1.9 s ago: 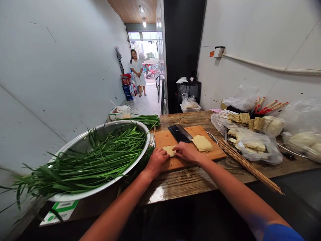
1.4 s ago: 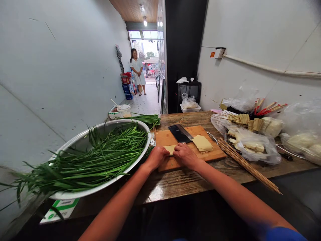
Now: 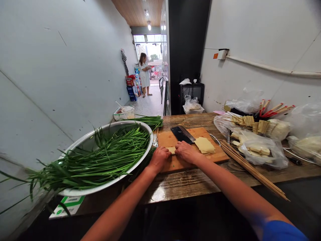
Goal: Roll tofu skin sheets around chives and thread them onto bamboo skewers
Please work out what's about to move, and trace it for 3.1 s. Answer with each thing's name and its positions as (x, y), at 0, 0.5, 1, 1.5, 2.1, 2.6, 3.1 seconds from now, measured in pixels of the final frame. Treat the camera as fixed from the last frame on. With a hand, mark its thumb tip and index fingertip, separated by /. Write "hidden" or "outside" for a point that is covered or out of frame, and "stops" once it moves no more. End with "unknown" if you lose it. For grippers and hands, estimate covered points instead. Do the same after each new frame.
right hand: (177, 154)/(178, 155) (175, 153)/(175, 154) (175, 152)/(175, 152) (175, 150)/(175, 150) (174, 148)/(175, 149) (175, 147)/(175, 148) (271, 172)/(266, 171)

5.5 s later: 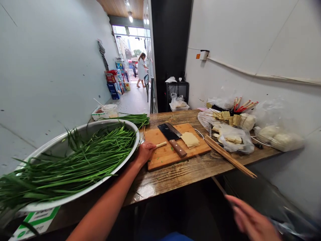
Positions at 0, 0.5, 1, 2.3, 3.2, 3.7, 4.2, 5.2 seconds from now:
bamboo skewer: (222, 189) (168, 166) (164, 164) (163, 165) (162, 164) (162, 163) (161, 162) (159, 159)
right hand: (237, 212)/(224, 204) (182, 195)/(177, 184) (177, 197)/(173, 182) (175, 199)/(173, 183) (170, 197)/(165, 183) (169, 195)/(165, 181) (166, 191)/(162, 177) (166, 183)/(162, 170)

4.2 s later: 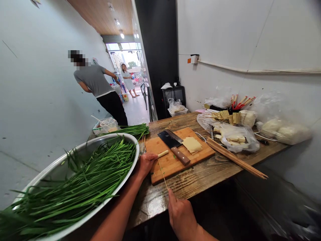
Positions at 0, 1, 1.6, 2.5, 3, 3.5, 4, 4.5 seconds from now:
tofu skin sheet: (162, 154) (162, 154) (161, 153) (182, 136) stops
bamboo skewer: (163, 176) (161, 172) (162, 170) (185, 147) stops
tofu skin sheet: (192, 144) (192, 144) (192, 144) (192, 144) (190, 142) (190, 143) (190, 142) (168, 146)
right hand: (174, 205)/(168, 190) (173, 196)/(167, 182) (171, 191)/(167, 184) (187, 148)/(190, 150) (196, 146)/(196, 148) (196, 146)/(195, 145) (197, 142)/(196, 145) (172, 136)/(171, 139)

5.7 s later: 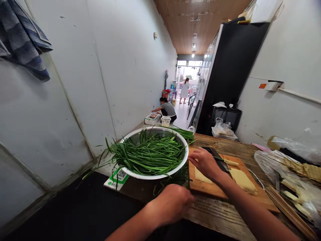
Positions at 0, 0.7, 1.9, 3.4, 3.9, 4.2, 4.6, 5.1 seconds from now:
small bunch of chives: hidden (161, 148) (175, 138) (197, 144) (215, 152) (226, 156) (232, 160) (231, 161)
right hand: (189, 159)/(189, 162) (166, 151)/(166, 152) (182, 145)/(178, 135) (203, 148)/(201, 145) (219, 159)/(218, 159) (228, 162)/(226, 163) (239, 165)/(237, 167) (236, 160)/(234, 162)

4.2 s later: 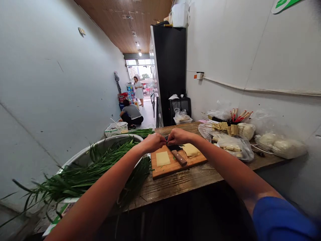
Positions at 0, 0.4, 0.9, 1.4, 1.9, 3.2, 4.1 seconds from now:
small bunch of chives: (167, 142) (171, 143) (171, 144) (166, 145) (165, 150) (166, 161) (165, 162)
left hand: (165, 144)/(167, 147) (168, 141)/(169, 143) (168, 145)/(170, 148) (165, 148)/(167, 154) (162, 152)/(163, 156) (161, 164)/(163, 164) (162, 163)/(164, 166)
right hand: (169, 145)/(169, 147) (176, 145)/(176, 146) (172, 142)/(173, 144) (167, 143)/(167, 145) (167, 152)/(165, 148) unknown

